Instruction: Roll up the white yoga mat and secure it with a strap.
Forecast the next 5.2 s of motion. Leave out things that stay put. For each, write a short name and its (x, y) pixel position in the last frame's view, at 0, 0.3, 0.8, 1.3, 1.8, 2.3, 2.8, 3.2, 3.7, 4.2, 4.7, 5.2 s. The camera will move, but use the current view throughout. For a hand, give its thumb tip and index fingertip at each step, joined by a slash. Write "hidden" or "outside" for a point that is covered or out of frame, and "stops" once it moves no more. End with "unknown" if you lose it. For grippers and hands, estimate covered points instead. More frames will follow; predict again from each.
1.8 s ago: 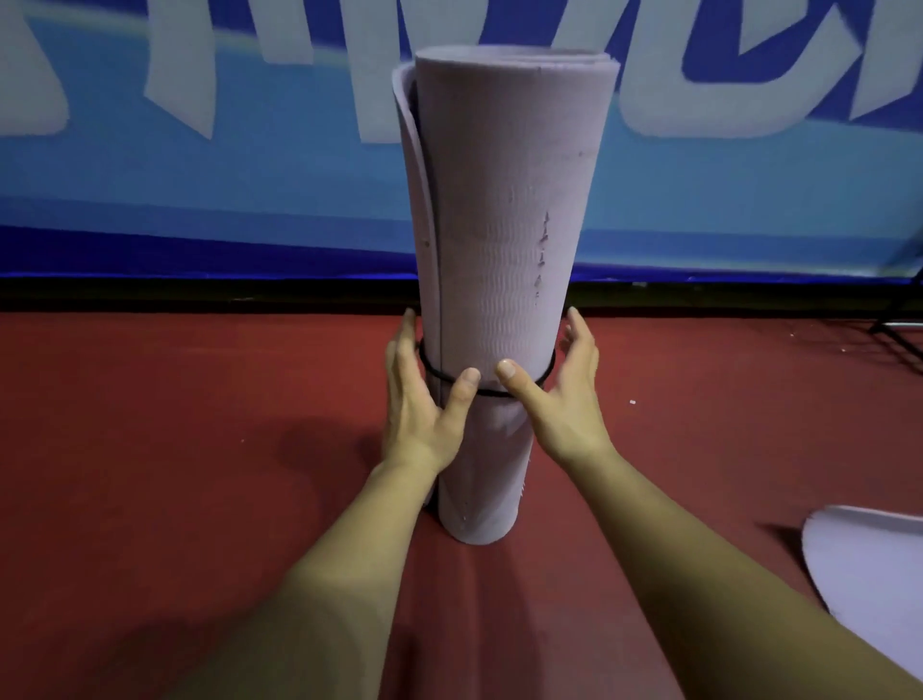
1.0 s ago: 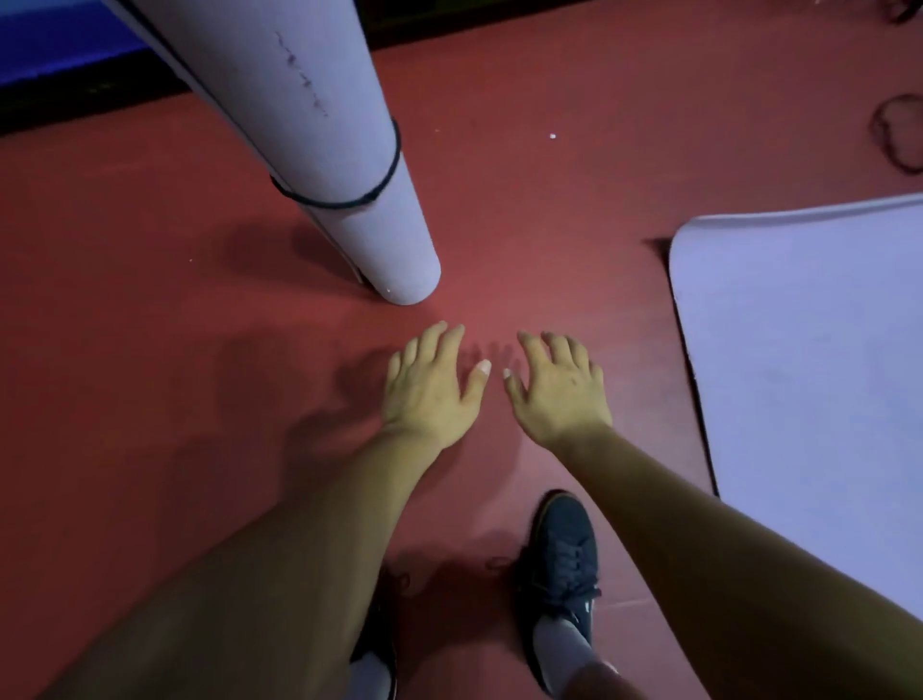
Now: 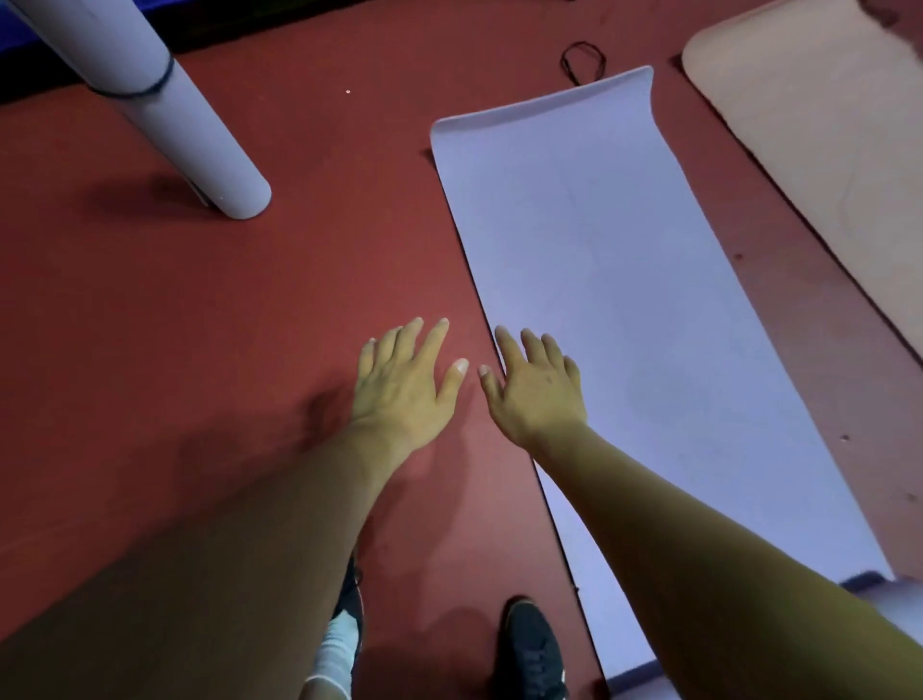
left hand: (458, 360)/(440, 317) (595, 471)/(564, 417) outside/(721, 664) outside/(854, 690) (810, 696)/(772, 652) outside outside outside outside outside outside outside
right hand: (485, 366)/(504, 327) (605, 459)/(612, 408) outside/(776, 616) outside/(890, 678) (841, 687)/(814, 646) outside outside outside outside outside outside outside

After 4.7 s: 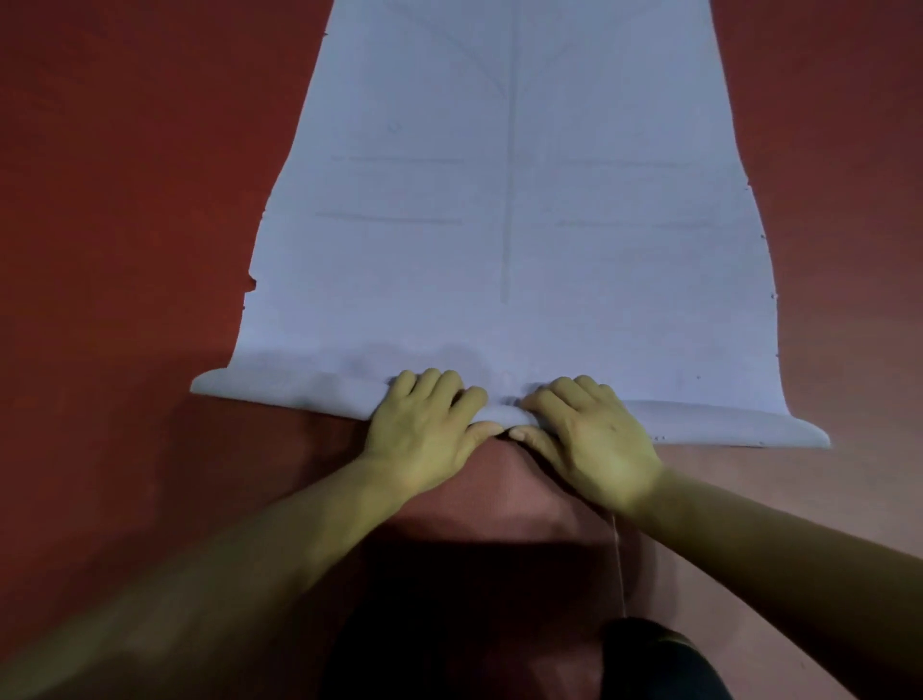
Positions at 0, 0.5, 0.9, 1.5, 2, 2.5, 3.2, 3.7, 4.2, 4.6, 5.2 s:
left hand: (491, 413)/(461, 395) (487, 390)/(463, 381) (493, 363)/(469, 351) (501, 363)/(488, 356) (498, 338)/(485, 328) (497, 333)/(484, 316) (493, 312)/(481, 296) (502, 301)/(488, 276) (503, 279)/(493, 249) (502, 270)/(497, 253) (506, 251)/(497, 237)
right hand: (519, 423)/(529, 405) (520, 402)/(524, 388) (520, 398)/(521, 378) (526, 387)/(531, 363) (530, 349)/(535, 328) (531, 334)/(535, 317) (534, 314)/(539, 299) (535, 301)/(541, 283) (535, 285)/(540, 261) (546, 290)/(554, 250) (537, 269)/(551, 240)

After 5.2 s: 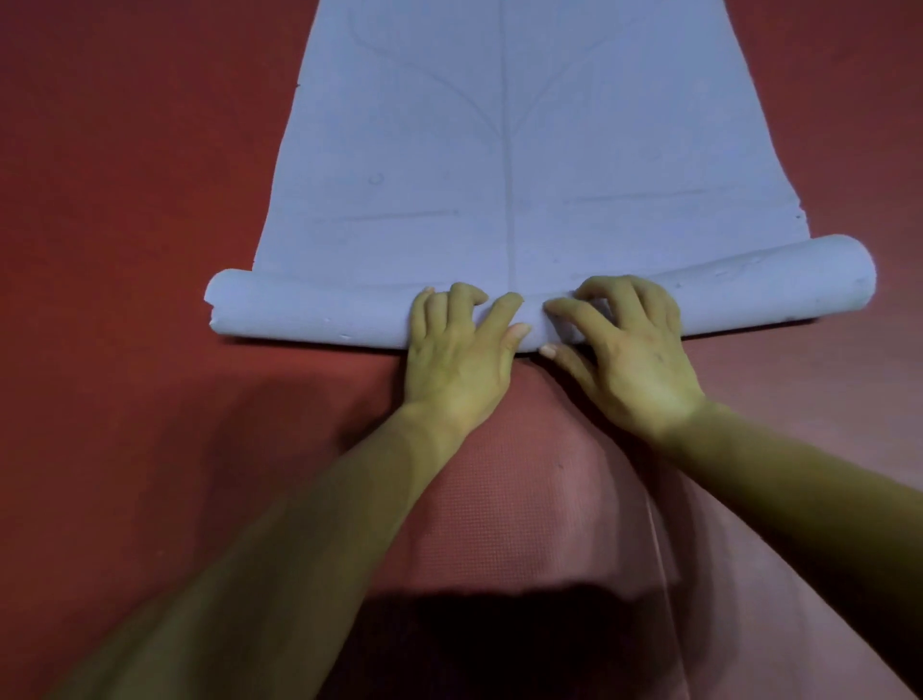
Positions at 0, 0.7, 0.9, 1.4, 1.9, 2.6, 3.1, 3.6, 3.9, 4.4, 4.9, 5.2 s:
left hand: (510, 323)/(499, 303) (514, 305)/(497, 275) (510, 292)/(499, 269) (517, 280)/(505, 256) (510, 265)/(499, 229) (507, 243)/(497, 211) (507, 193)/(493, 181) (512, 174)/(502, 164) (514, 186)/(505, 164) (511, 161)/(504, 132) (511, 131)/(498, 110) (508, 114)/(497, 111)
right hand: (550, 340)/(563, 304) (537, 313)/(552, 271) (536, 307)/(558, 257) (551, 275)/(560, 241) (547, 253)/(564, 224) (544, 234)/(555, 208) (555, 204)/(559, 175) (551, 203)/(562, 159) (552, 168)/(558, 149) (546, 153)/(557, 125) (543, 140)/(552, 108) (537, 130)/(551, 91)

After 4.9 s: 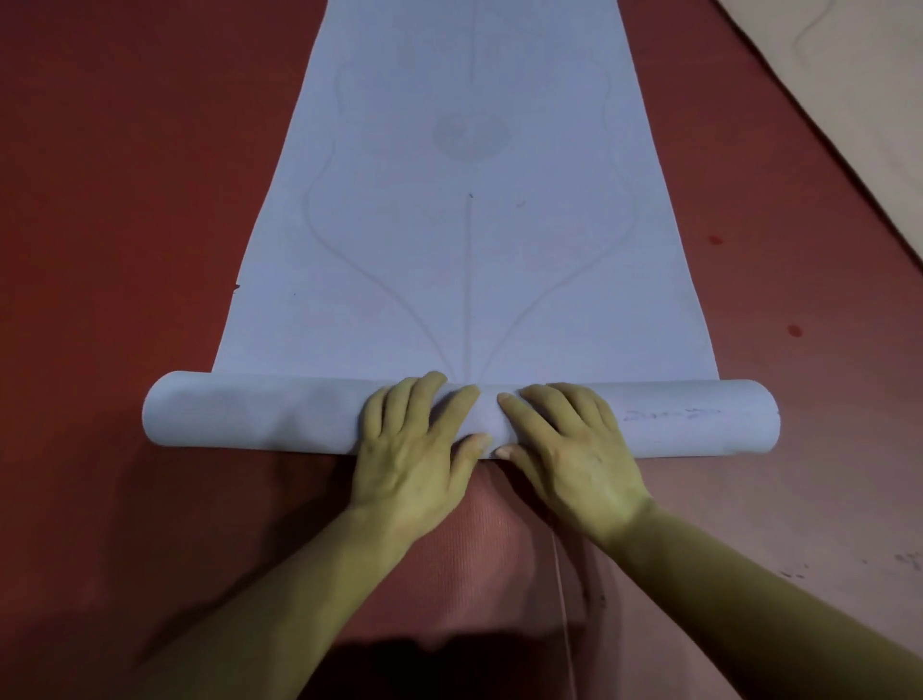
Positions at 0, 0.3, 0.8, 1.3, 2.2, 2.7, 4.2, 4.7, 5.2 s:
left hand: (472, 429)/(458, 389) (469, 403)/(457, 377) (462, 373)/(460, 348) (457, 358)/(444, 329) (459, 291)/(451, 268) (458, 264)/(451, 246) (476, 218)/(468, 201) (477, 188)/(467, 176) (475, 150)/(466, 142)
right hand: (506, 438)/(517, 394) (500, 427)/(516, 375) (503, 387)/(518, 342) (504, 354)/(517, 317) (491, 316)/(506, 278) (485, 307)/(520, 253) (503, 223)/(521, 191) (495, 182)/(516, 169) (493, 173)/(519, 157)

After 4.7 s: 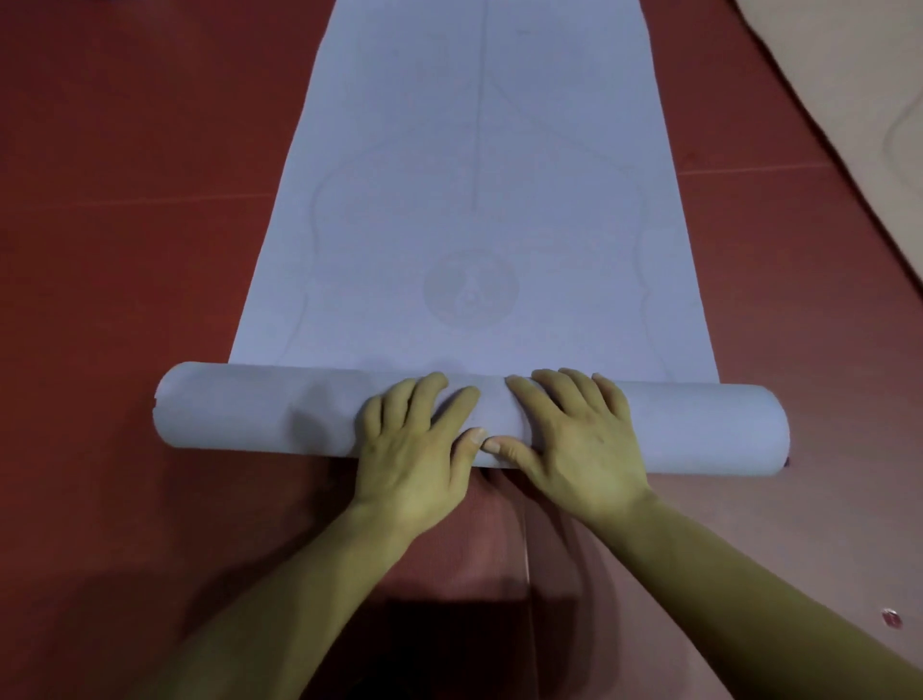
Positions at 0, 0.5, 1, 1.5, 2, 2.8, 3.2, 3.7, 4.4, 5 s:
left hand: (471, 428)/(461, 393) (471, 373)/(460, 347) (467, 351)/(457, 321) (469, 326)/(458, 283) (476, 275)/(465, 261) (468, 251)/(468, 225) (467, 231)/(460, 220) (470, 230)/(463, 206) (478, 146)/(471, 139) (486, 140)/(470, 118)
right hand: (495, 430)/(524, 381) (493, 409)/(529, 358) (498, 376)/(531, 331) (495, 358)/(525, 300) (494, 311)/(529, 266) (492, 262)/(522, 234) (497, 255)/(525, 222) (493, 241)/(524, 199) (497, 202)/(518, 162) (502, 156)/(529, 130)

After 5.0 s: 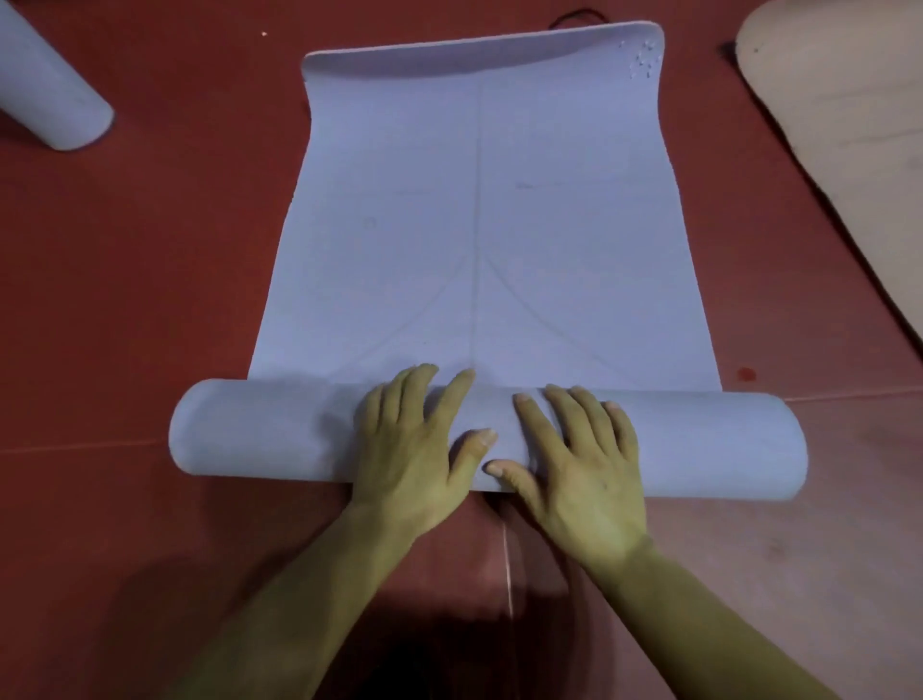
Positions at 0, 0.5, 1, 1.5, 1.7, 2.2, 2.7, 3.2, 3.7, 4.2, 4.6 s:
left hand: (478, 429)/(458, 379) (464, 390)/(455, 353) (469, 364)/(454, 321) (461, 325)/(446, 290) (462, 317)/(445, 278) (457, 273)/(443, 240) (459, 208)/(451, 208) (470, 216)/(465, 190) (469, 186)/(467, 157) (479, 162)/(470, 139) (481, 120)/(472, 110)
right hand: (500, 451)/(534, 395) (506, 405)/(530, 361) (512, 382)/(531, 335) (501, 331)/(527, 289) (502, 315)/(526, 283) (497, 287)/(528, 252) (485, 229)/(518, 206) (493, 206)/(524, 174) (497, 154)/(521, 152) (512, 150)/(536, 126) (508, 137)/(530, 110)

